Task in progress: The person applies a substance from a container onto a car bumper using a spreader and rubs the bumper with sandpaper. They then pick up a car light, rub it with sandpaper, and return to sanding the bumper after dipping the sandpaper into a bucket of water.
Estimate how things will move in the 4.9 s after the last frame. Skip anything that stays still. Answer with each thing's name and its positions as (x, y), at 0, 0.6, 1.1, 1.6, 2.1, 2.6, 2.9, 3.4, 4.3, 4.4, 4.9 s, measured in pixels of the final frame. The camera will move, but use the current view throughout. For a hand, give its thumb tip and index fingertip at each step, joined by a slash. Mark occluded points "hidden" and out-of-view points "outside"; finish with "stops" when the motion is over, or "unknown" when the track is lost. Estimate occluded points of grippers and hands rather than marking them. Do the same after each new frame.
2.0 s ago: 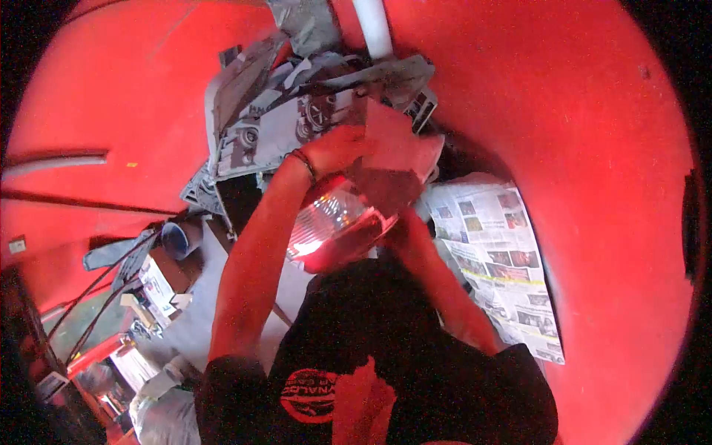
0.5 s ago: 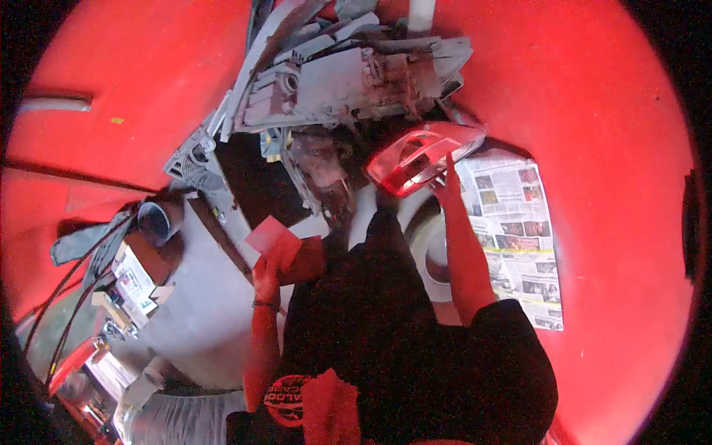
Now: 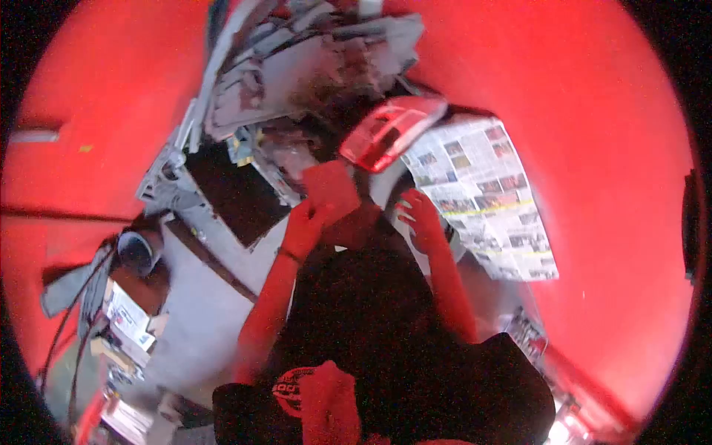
small metal spreader: (330, 189) (525, 336) (517, 381) (537, 374) (570, 356) (549, 372) (556, 379) (563, 377) (548, 394) (547, 389) hidden
large metal spreader: (354, 226) (483, 307) (506, 382) (523, 374) (567, 352) (554, 365) (563, 374) (565, 368) (553, 391) (553, 386) hidden
pink rag: (329, 405) (329, 405) (329, 405) (329, 405) (329, 405) (557, 357) (581, 343) (562, 359) (528, 396) (519, 387) (520, 393)
left hand: (331, 210)/(328, 206) (492, 296)/(486, 290) (519, 375)/(522, 369) (532, 371)/(530, 365) (571, 350)/(571, 346) (597, 374)/(594, 373) (580, 351)/(580, 350) (566, 367)/(563, 367) (551, 393)/(550, 392) (550, 388)/(549, 387) (546, 365)/(548, 360)
right hand: (417, 196)/(410, 193) (528, 336)/(530, 331) (520, 381)/(519, 378) (537, 374)/(536, 373) (570, 355)/(571, 357) (551, 373)/(548, 371) (558, 381)/(555, 380) (563, 380)/(560, 379) (533, 400)/(531, 398) (524, 390)/(521, 391) (522, 396)/(523, 395)

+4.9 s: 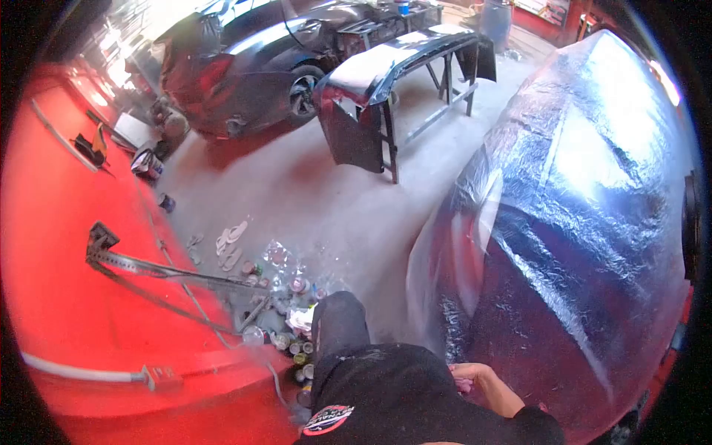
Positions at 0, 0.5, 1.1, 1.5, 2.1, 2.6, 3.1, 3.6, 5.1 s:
small metal spreader: hidden hidden hidden (315, 196) (306, 174) (309, 119) (324, 95) (327, 73) (310, 55)
large metal spreader: hidden hidden hidden hidden hidden (296, 115) (307, 93) (291, 82) (298, 59)
pink rag: (463, 385) hidden hidden hidden hidden (392, 143) hidden hidden hidden
left hand: (301, 398)/(297, 407) (300, 273)/(293, 286) (325, 202)/(318, 210) (312, 193)/(305, 205) (303, 171)/(299, 183) (308, 114)/(304, 124) (314, 92)/(314, 95) (288, 82)/(291, 85) (294, 56)/(299, 61)
right hand: (447, 377)/(447, 380) (414, 274)/(408, 278) (414, 245)/(414, 248) (398, 200)/(401, 199) (396, 142)/(399, 143) (380, 62)/(390, 55) (335, 89)/(340, 93) (327, 69)/(331, 71) (311, 52)/(313, 56)

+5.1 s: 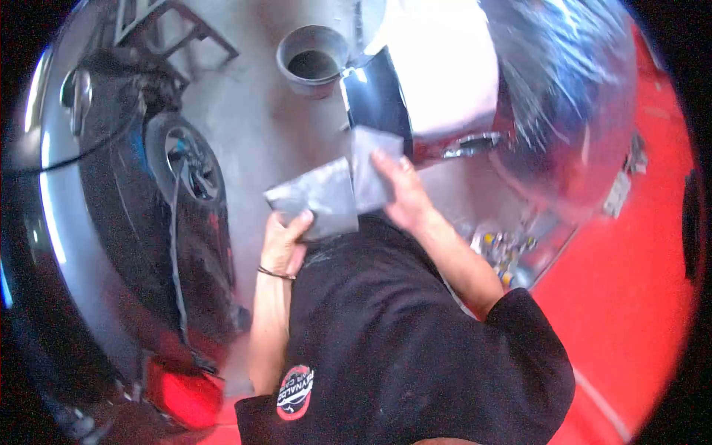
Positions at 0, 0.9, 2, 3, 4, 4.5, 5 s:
small metal spreader: (376, 167) (409, 144) (379, 126) (376, 126) (374, 82) (263, 7) (242, 3)
large metal spreader: (315, 199) (180, 231) (186, 110) (197, 74) (201, 73) (187, 38) (172, 10)
left hand: (308, 212)/(304, 195) (178, 239)/(175, 230) (181, 113)/(183, 105) (192, 76)/(197, 69) (198, 81)/(204, 78) (169, 37)/(186, 40) (160, 21)/(174, 16)
right hand: (376, 156)/(364, 153) (400, 140)/(404, 140) (374, 122)/(374, 126) (371, 123)/(373, 127) (367, 81)/(373, 83) (258, 5)/(269, 18) outside

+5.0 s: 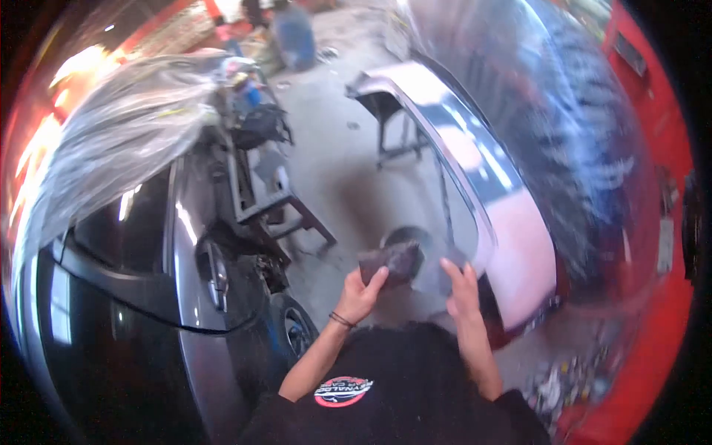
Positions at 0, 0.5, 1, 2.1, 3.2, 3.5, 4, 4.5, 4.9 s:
small metal spreader: (441, 270) (439, 291) (434, 291) (452, 262) (451, 163) (449, 160) (447, 158) (449, 161) (453, 163)
large metal spreader: (389, 263) (411, 306) (391, 301) (344, 235) (352, 145) (351, 154) (338, 164) stops
left hand: (385, 272)/(387, 266) (420, 316)/(427, 293) (393, 305)/(393, 289) (336, 232)/(340, 232) (349, 140)/(350, 144) (347, 150)/(348, 154) (337, 160)/(336, 165) (337, 157)/(336, 162) (336, 163)/(336, 167)
right hand: (446, 261)/(446, 254) (435, 292)/(452, 280) (445, 278)/(433, 269) (466, 257)/(460, 253) (450, 164)/(452, 168) (450, 163)/(452, 168) (447, 158)/(447, 164) (448, 161)/(449, 166) (451, 163)/(452, 170)

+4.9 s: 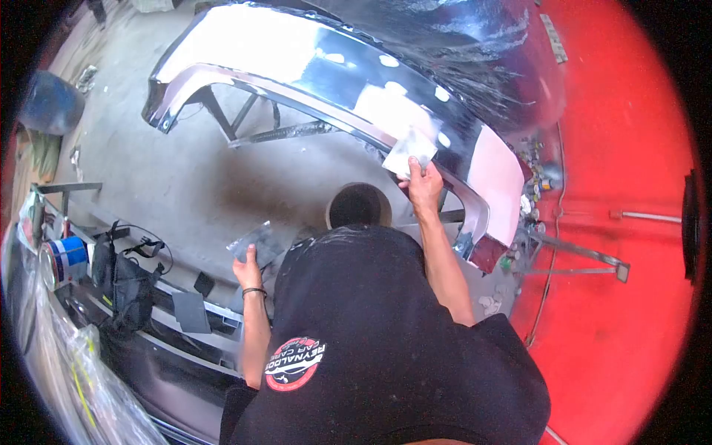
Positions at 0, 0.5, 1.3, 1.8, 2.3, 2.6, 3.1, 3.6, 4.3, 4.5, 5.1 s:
small metal spreader: (409, 154) (409, 152) (322, 156) (412, 178) (367, 155) (326, 119) (246, 80) (295, 174) (455, 287) (473, 301) (501, 292)
large metal spreader: (255, 245) (254, 243) (286, 218) (270, 214) (271, 223) (249, 240) (246, 272) (260, 226) (441, 315) (446, 313) (462, 303)
left hand: (252, 245)/(251, 244) (250, 242)/(250, 241) (268, 219)/(273, 211) (261, 214)/(266, 209) (261, 222)/(266, 218) (241, 241)/(245, 237) (238, 275)/(243, 272) (259, 231)/(264, 227) (442, 321)/(432, 298) (472, 313)/(451, 297) (459, 316)/(456, 305)
right hand: (412, 160)/(411, 160) (410, 152)/(408, 153) (340, 163)/(329, 152) (421, 175)/(417, 159) (377, 152)/(379, 143) (330, 111)/(334, 105) (246, 77)/(257, 70) (287, 180)/(289, 161) (455, 295)/(445, 284) (476, 309)/(465, 293) (505, 291)/(496, 284)

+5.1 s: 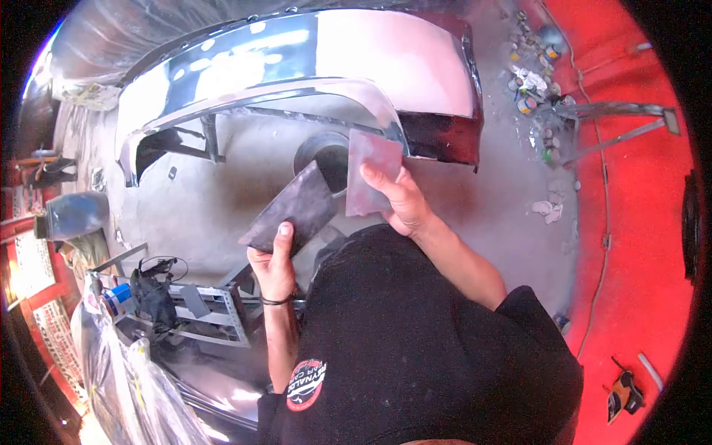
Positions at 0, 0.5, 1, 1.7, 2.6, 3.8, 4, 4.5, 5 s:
small metal spreader: (373, 172) (322, 178) (304, 160) (289, 208) (273, 156) (129, 230) (126, 219) (119, 151) (124, 125)
large metal spreader: (291, 209) (285, 226) (255, 208) (267, 243) (225, 229) (136, 247) (131, 226) (123, 175) (104, 168)
left hand: (285, 226)/(284, 214) (290, 239)/(276, 212) (263, 224)/(257, 201) (270, 262)/(278, 211) (226, 241)/(225, 221) (135, 249)/(137, 237) (140, 226)/(145, 216) (116, 179)/(129, 171) (99, 177)/(107, 163)
right hand: (369, 167)/(361, 164) (304, 184)/(304, 175) (288, 165)/(290, 153) (276, 219)/(271, 201) (261, 149)/(262, 147) (127, 235)/(125, 224) (128, 228)/(130, 223) (115, 164)/(119, 158) (125, 115)/(121, 127)

